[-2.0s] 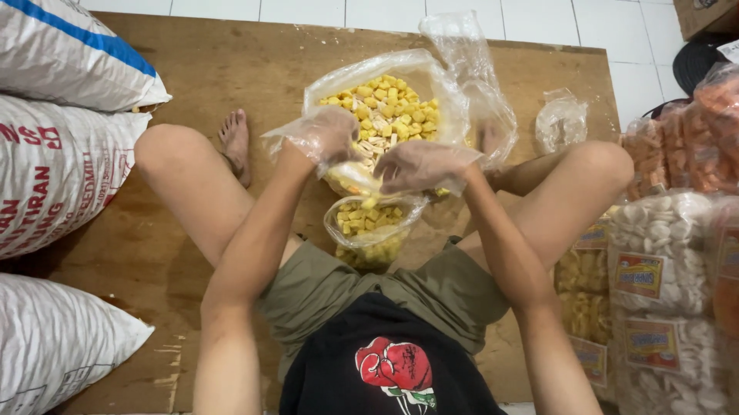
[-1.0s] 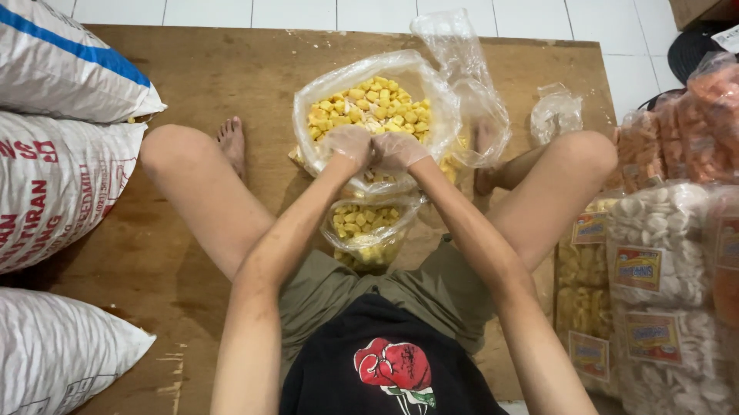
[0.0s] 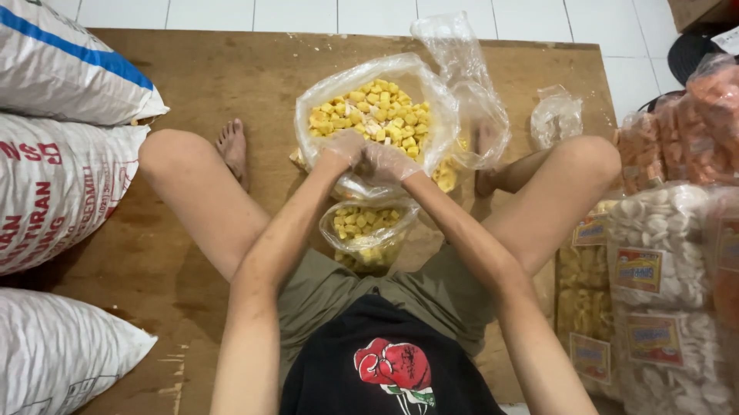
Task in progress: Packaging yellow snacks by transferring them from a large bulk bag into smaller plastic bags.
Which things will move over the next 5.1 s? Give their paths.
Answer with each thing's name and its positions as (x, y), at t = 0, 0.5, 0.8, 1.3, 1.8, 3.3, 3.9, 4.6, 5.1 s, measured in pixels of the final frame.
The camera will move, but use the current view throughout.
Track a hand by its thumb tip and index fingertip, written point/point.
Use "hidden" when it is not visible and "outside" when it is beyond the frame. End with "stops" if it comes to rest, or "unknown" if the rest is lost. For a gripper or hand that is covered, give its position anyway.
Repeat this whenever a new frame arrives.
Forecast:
handful of yellow snacks: (367, 122) (371, 117) (374, 157) (385, 180) hidden (378, 194) (376, 169) (375, 146) (364, 181)
left hand: (352, 154)/(350, 156) (379, 128)/(385, 109) (383, 170)/(392, 153) (384, 207)/(392, 182) (366, 166)/(358, 165) (369, 217)/(365, 209) (360, 166)/(356, 161) (363, 171)/(364, 161) (357, 195)/(342, 185)
right hand: (356, 176)/(359, 165) (353, 154)/(367, 141) (365, 178)/(365, 163) (393, 197)/(387, 185) (365, 184)/(370, 173) (392, 218)/(395, 213) (388, 165)/(394, 155) (385, 167)/(390, 166) (378, 220)/(373, 212)

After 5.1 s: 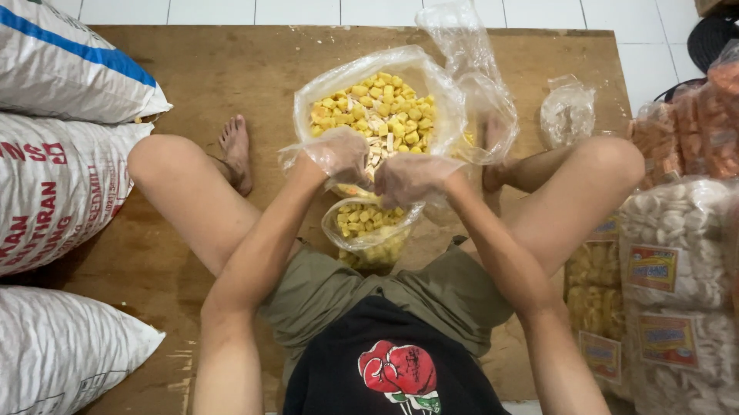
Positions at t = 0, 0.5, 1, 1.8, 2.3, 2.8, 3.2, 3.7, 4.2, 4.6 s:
handful of yellow snacks: (372, 173) hidden hidden (376, 163) (376, 180) (381, 157) (384, 140) (388, 121) (374, 129) hidden
left hand: (365, 188)/(350, 177) (360, 143)/(355, 141) (363, 145)/(359, 144) (370, 181)/(360, 180) (368, 206)/(366, 195) (363, 151)/(359, 132) (368, 158)/(364, 147) (386, 152)/(381, 140) (372, 152)/(368, 125) (352, 162)/(362, 154)
right hand: (386, 213)/(381, 205) (377, 168)/(382, 161) (372, 166)/(379, 155) (370, 194)/(381, 180) (396, 212)/(393, 202) (399, 143)/(397, 137) (394, 146)/(395, 149) (386, 151)/(388, 145) (379, 160)/(379, 146) (385, 184)/(380, 181)

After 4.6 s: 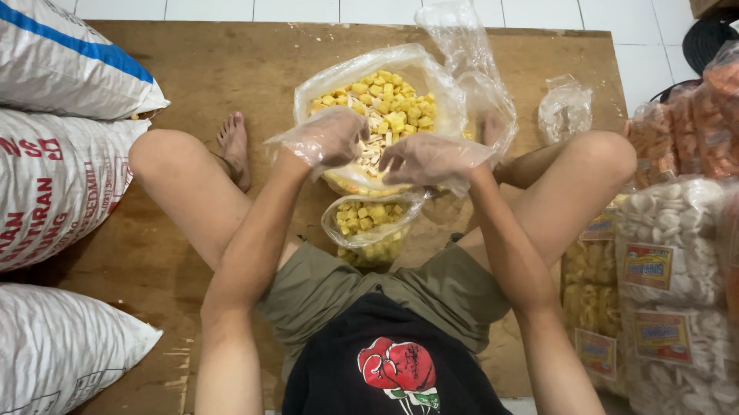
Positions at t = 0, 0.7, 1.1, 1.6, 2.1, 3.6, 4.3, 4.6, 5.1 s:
handful of yellow snacks: hidden hidden hidden (382, 120) (380, 119) hidden (380, 125) (378, 162) hidden
left hand: (353, 158)/(362, 150) (363, 137)/(362, 129) (363, 143)/(361, 135) (376, 136)/(375, 125) (375, 130)/(367, 120) (378, 164)/(376, 159) (374, 139)/(363, 137) (371, 178)/(363, 179) (365, 183)/(357, 185)
right hand: (387, 180)/(381, 177) (394, 136)/(393, 117) (393, 131)/(387, 121) (391, 131)/(385, 128) (386, 140)/(377, 128) (401, 146)/(403, 139) (375, 136)/(376, 132) (380, 176)/(381, 170) (377, 172)/(384, 169)

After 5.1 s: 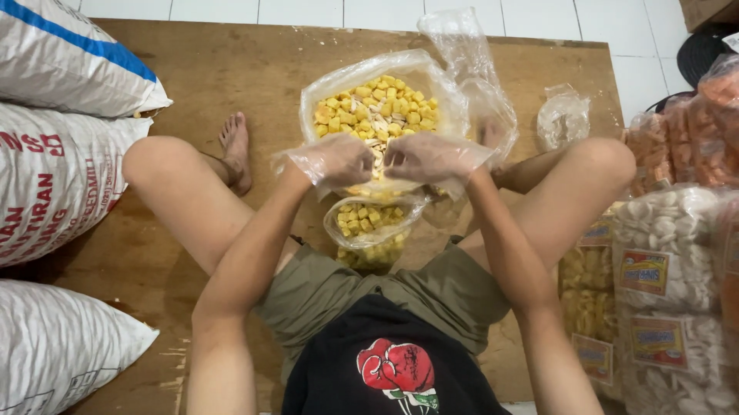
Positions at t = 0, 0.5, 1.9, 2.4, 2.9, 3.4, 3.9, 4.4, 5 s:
handful of yellow snacks: hidden hidden hidden (379, 125) (379, 129) (384, 112) (391, 172) hidden hidden
left hand: (369, 185)/(360, 187) (358, 160)/(355, 152) (372, 174)/(372, 175) (377, 144)/(372, 133) (373, 139)/(368, 138) (381, 132)/(375, 127) (386, 199)/(381, 183) (369, 156)/(362, 147) (352, 119)/(351, 122)
right hand: (381, 174)/(388, 171) (407, 152)/(406, 144) (381, 178)/(375, 167) (379, 135)/(382, 127) (379, 136)/(382, 131) (381, 125)/(385, 110) (387, 198)/(382, 178) (393, 159)/(406, 142) (393, 146)/(398, 145)

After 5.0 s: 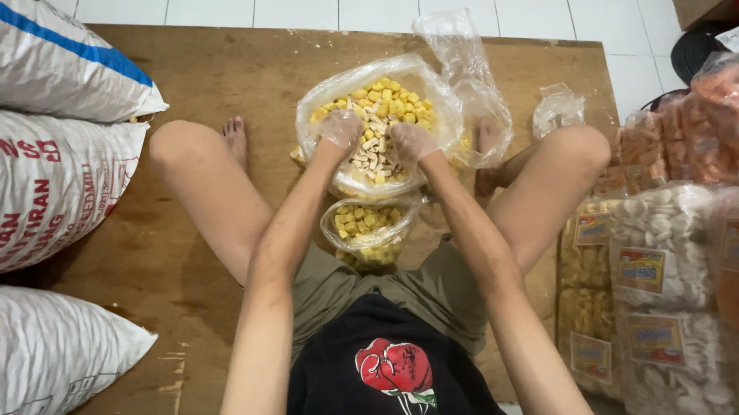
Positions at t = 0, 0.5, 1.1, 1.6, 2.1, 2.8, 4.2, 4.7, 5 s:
handful of yellow snacks: hidden (387, 119) (376, 180) hidden hidden (379, 122) hidden hidden (375, 116)
left hand: (349, 125)/(349, 128) (383, 138)/(382, 125) (368, 205)/(367, 193) (369, 150)/(364, 144) (357, 127)/(357, 132) (379, 129)/(376, 126) (364, 137)/(363, 137) (365, 140)/(365, 140) (376, 124)/(377, 118)
right hand: (391, 151)/(396, 150) (386, 140)/(387, 131) (378, 211)/(387, 206) (365, 155)/(373, 146) (360, 149)/(366, 144) (376, 145)/(384, 138) (364, 144)/(373, 137) (374, 151)/(374, 144) (373, 126)/(378, 121)

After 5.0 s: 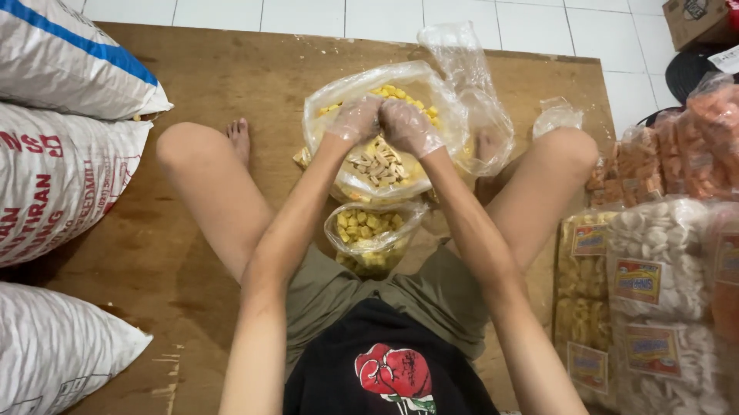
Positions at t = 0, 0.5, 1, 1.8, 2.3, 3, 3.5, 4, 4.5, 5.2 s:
handful of yellow snacks: (380, 118) (382, 155) hidden hidden (371, 130) (378, 198) hidden hidden hidden (370, 127)
left hand: (382, 126)/(382, 120) (377, 175)/(373, 173) (353, 153)/(350, 147) (359, 135)/(358, 132) (360, 144)/(360, 141) (368, 221)/(360, 215) (347, 155)/(342, 149) (354, 144)/(349, 142) (358, 142)/(355, 145) (371, 139)/(368, 139)
right hand: (378, 127)/(383, 123) (382, 186)/(382, 180) (381, 170)/(381, 160) (359, 141)/(366, 134) (367, 148)/(376, 131) (390, 220)/(388, 207) (387, 156)/(390, 149) (370, 163)/(367, 154) (373, 169)/(376, 158) (355, 150)/(361, 126)

